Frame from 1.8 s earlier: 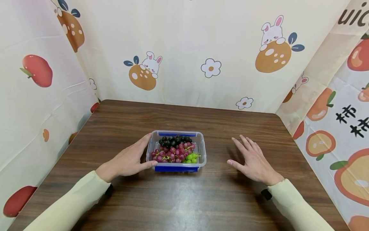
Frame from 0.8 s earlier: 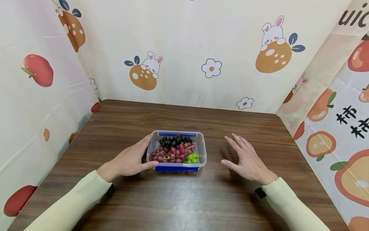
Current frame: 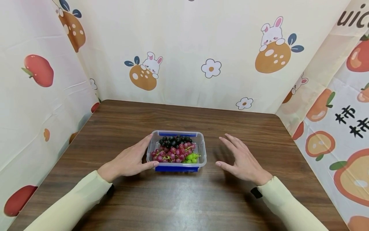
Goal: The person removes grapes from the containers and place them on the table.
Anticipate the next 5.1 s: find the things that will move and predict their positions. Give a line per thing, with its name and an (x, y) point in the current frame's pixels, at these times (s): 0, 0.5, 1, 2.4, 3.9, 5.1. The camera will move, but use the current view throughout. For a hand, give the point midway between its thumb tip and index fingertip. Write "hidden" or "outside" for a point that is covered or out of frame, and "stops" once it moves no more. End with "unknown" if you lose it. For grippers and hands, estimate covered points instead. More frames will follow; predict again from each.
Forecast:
right hand: (218, 151) (215, 151) (211, 150) (198, 151) (188, 152) (179, 153)

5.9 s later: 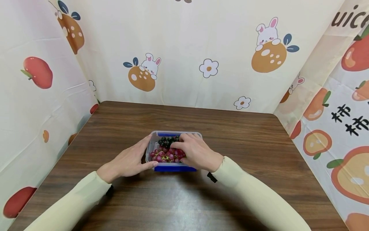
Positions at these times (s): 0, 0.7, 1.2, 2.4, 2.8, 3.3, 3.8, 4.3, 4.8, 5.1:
large bunch of red grapes: (175, 154) (173, 155) (174, 154) (174, 146) (175, 143) (179, 138) (183, 134) (189, 131) (194, 128) (197, 127)
right hand: (175, 155) (173, 156) (179, 156) (181, 151) (181, 148) (184, 144) (190, 140) (195, 138) (199, 135) (202, 134)

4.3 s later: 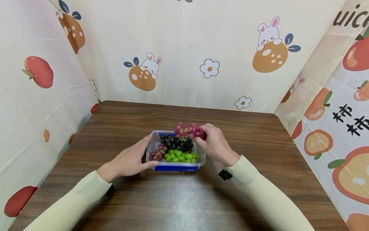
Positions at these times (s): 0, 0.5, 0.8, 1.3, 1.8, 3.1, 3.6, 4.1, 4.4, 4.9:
large bunch of red grapes: (190, 131) (195, 128) (198, 127) (203, 125) (208, 125) (213, 128) (213, 132) (214, 134) stops
right hand: (196, 138) (200, 135) (203, 133) (208, 133) (213, 132) (218, 136) (217, 138) (220, 142) stops

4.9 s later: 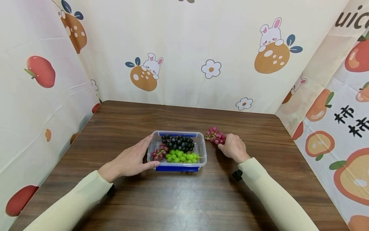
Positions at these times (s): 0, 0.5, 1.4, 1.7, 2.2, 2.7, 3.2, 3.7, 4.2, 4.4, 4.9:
right hand: (222, 142) (223, 148) (223, 139) (221, 138) (216, 138) (212, 138) (211, 141) (208, 142) (206, 143) (205, 142) (201, 142)

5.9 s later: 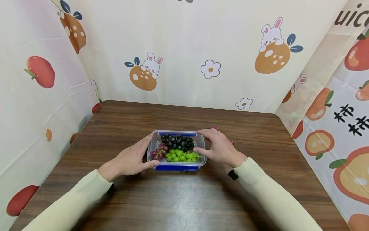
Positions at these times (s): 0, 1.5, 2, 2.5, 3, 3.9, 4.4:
right hand: (195, 142) (188, 143) (185, 143) (183, 143) (180, 144) (177, 145) (174, 146)

